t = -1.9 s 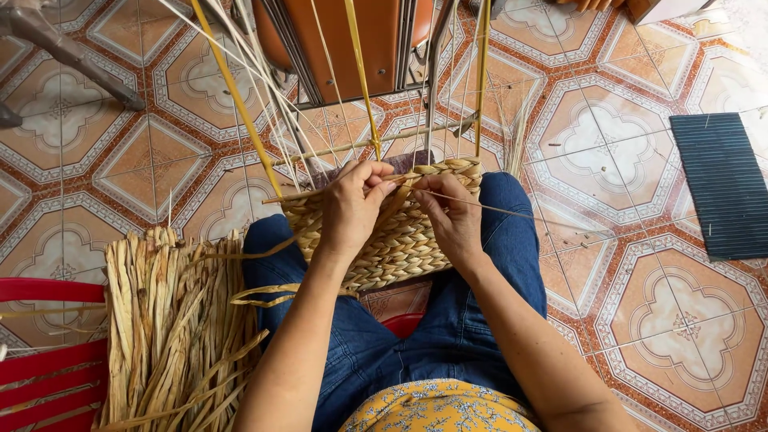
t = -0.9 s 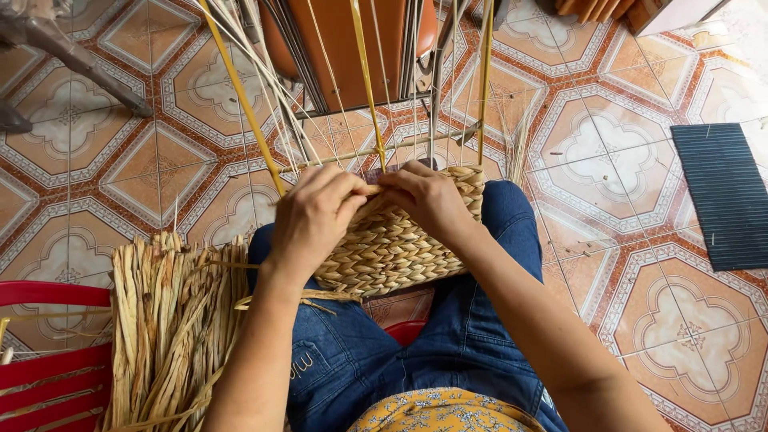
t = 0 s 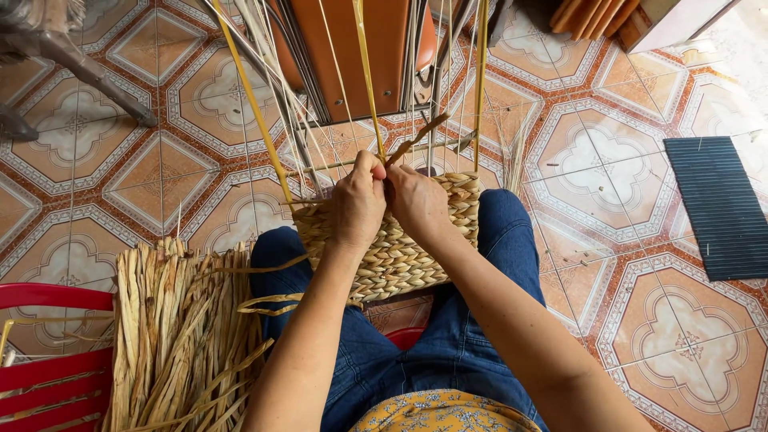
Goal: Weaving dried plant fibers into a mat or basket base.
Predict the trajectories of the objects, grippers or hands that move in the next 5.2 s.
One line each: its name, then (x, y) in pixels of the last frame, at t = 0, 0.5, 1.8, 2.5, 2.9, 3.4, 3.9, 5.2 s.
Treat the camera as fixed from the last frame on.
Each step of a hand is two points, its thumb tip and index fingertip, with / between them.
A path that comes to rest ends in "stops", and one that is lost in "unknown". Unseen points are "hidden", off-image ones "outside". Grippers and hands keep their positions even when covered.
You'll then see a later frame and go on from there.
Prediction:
dried fiber weaving strands: (400, 152) (402, 155) (371, 199) (335, 178) (349, 207) (364, 201) (344, 167) (331, 215)
left hand: (376, 171)/(377, 171) (374, 173)/(370, 176) (360, 221)/(356, 212) (363, 174)/(368, 180) (344, 215)/(328, 190) (363, 213)/(350, 209) (358, 207)/(355, 196) (326, 226)/(328, 208)
right hand: (391, 182)/(394, 179) (391, 185)/(396, 176) (407, 187)/(398, 170) (385, 189)/(385, 181) (377, 193)/(379, 191) (383, 182)/(385, 176) (370, 190)/(373, 182) (345, 212)/(340, 188)

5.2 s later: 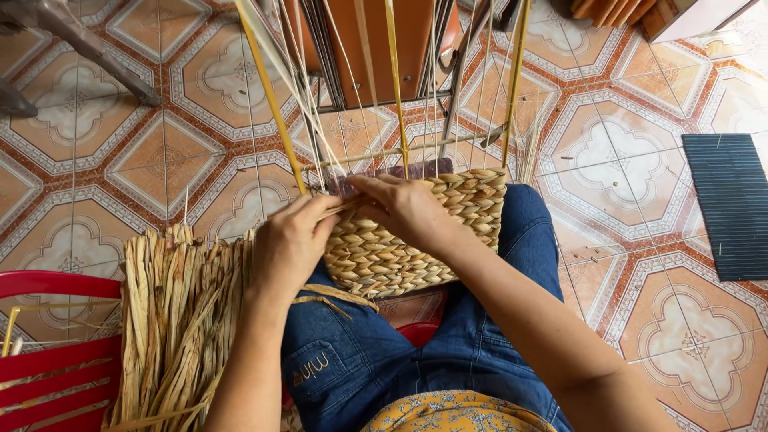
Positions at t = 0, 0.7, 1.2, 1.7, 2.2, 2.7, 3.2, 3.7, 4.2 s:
dried fiber weaving strands: (342, 206) (322, 156) (329, 206) (326, 208) (335, 172) (317, 184) (326, 204) (300, 225) (300, 225)
long dried fiber strip: (326, 292) (326, 292) (326, 292) (326, 292) (326, 292) (326, 292) (326, 292) (317, 279) (343, 276)
left hand: (338, 218)/(341, 199) (299, 165)/(323, 169) (309, 216)/(300, 208) (339, 211)/(323, 213) (340, 203)/(332, 190) (332, 207)/(330, 189) (309, 208)/(305, 205) (311, 264)/(284, 270) (362, 279)/(356, 270)
right hand: (358, 204)/(354, 179) (369, 183)/(372, 174) (353, 187)/(361, 186) (351, 201)/(351, 188) (352, 188)/(355, 180) (343, 191)/(340, 184) (344, 179)/(346, 173) (353, 248)/(348, 247) (361, 256)/(357, 250)

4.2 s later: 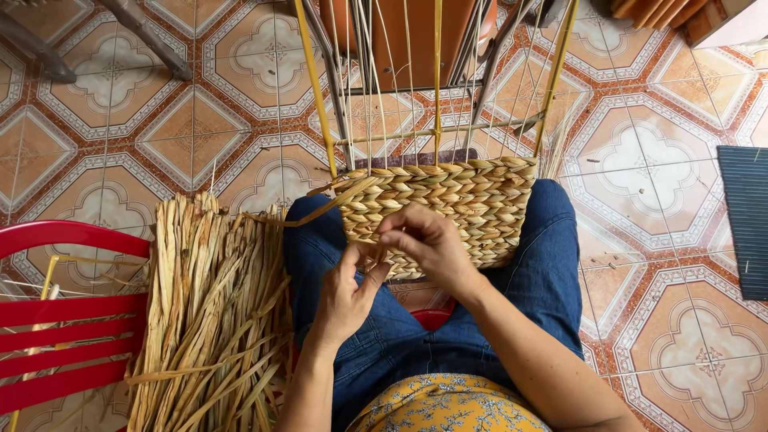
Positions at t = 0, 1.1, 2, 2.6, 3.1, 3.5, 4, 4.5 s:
long dried fiber strip: (374, 252) (395, 215) (451, 234) (423, 238) (388, 244) (396, 236) (388, 219) (346, 192)
left hand: (383, 262)/(377, 253) (361, 223)/(374, 215) (270, 270)/(273, 262) (242, 252)/(235, 252) (372, 229)/(370, 230) (384, 232)/(387, 215) (259, 249)/(258, 232) (309, 215)/(316, 210)
right hand: (383, 240)/(379, 234) (443, 205)/(440, 203) (492, 156)/(469, 150) (434, 196)/(418, 191) (393, 218)/(389, 183) (398, 211)/(395, 205) (451, 179)/(452, 176) (383, 197)/(373, 192)

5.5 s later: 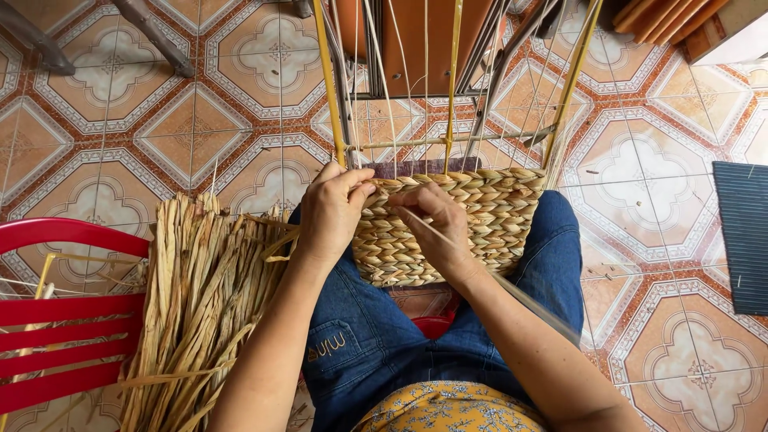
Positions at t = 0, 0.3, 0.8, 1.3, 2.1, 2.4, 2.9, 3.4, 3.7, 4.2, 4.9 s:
woven fiber panel on yellow frame: (442, 228) (443, 229) (445, 229) (440, 229) (443, 229) (441, 232) (443, 233) (432, 238) (428, 236) (439, 237) (437, 241)
dried fiber weaving strands: (294, 234) (298, 241) (290, 237) (328, 210) (343, 218) (343, 217) (349, 199) (324, 201) (320, 242) stops
long dried fiber strip: (374, 186) (373, 189) (374, 190) (310, 181) (313, 173) (339, 193) (349, 190) (313, 165) (320, 159) (318, 154) (345, 182)
left hand: (374, 187)/(372, 172) (377, 179)/(367, 180) (359, 198)/(353, 188) (325, 186)/(311, 178) (269, 173)/(298, 166) (327, 202)/(327, 190) (346, 205)/(339, 196) (341, 206)/(329, 200) (332, 191)/(335, 186) (336, 179)/(345, 170) (312, 177)/(318, 181)
right hand: (397, 208)/(396, 201) (382, 202)/(382, 197) (384, 157)/(386, 160) (358, 178)/(360, 172) (360, 172)/(362, 169) (361, 178)/(365, 173) (368, 182)/(366, 171) (346, 185)/(349, 173) (353, 188)/(351, 180) (350, 203)/(349, 178) (374, 204)/(357, 192)

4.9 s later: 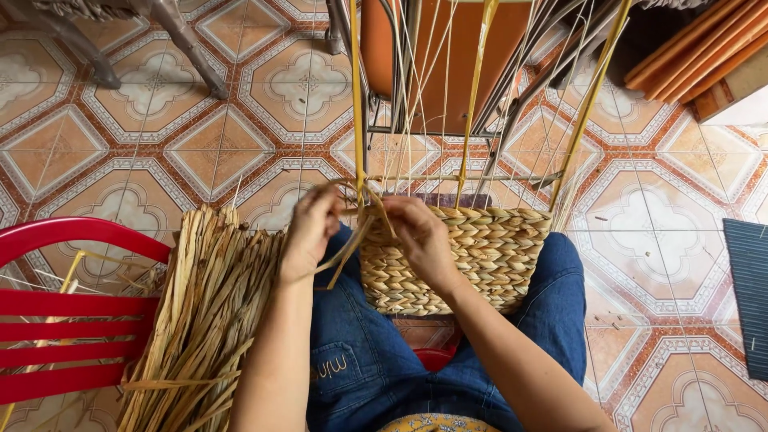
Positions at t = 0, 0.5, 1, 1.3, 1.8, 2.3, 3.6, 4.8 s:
dried fiber weaving strands: (342, 254) (345, 256) (338, 252) (323, 227) (306, 209) (317, 207) (392, 235) (399, 255)
long dried fiber strip: (366, 198) (301, 188) (345, 207) (313, 198) (337, 188) (340, 194) (331, 247) (430, 219)
left hand: (335, 191)/(340, 195) (214, 167)/(212, 165) (387, 264)/(353, 237) (353, 218)/(355, 214) (359, 197)/(361, 191) (347, 183)/(382, 192) (375, 204)/(378, 194) (374, 193)/(372, 187)
right hand: (393, 220)/(379, 208) (399, 196)/(389, 187) (342, 207)/(358, 198) (332, 198)/(348, 186) (352, 179)/(351, 169) (381, 199)/(393, 186) (428, 287)/(415, 275) (402, 182)/(394, 179)

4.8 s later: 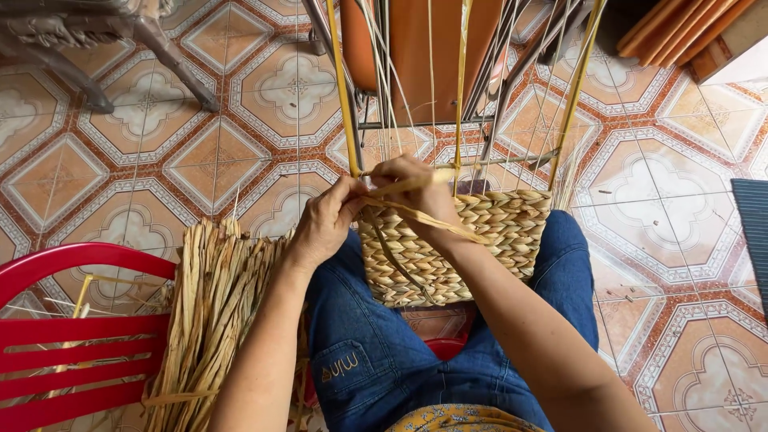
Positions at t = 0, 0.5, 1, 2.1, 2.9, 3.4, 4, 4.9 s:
dried fiber weaving strands: (390, 254) (396, 255) (395, 252) (424, 219) (417, 225) (417, 230) (411, 227) hidden
long dried fiber strip: (420, 216) (480, 198) (403, 198) (436, 220) (409, 172) (409, 196) (418, 199) (433, 170)
left hand: (362, 196)/(359, 190) (370, 193)/(379, 193) (375, 183)/(380, 182) (381, 191)/(378, 189) (380, 193)/(379, 191) (388, 193)/(390, 190) (390, 185)/(394, 192) (403, 197)/(397, 196)
right hand: (388, 182)/(379, 180) (398, 214)/(405, 191) (426, 206)/(429, 197) (402, 324)/(410, 313) (427, 171)/(418, 169) (427, 202)/(424, 168) (446, 210)/(462, 211) (446, 190)/(451, 171)

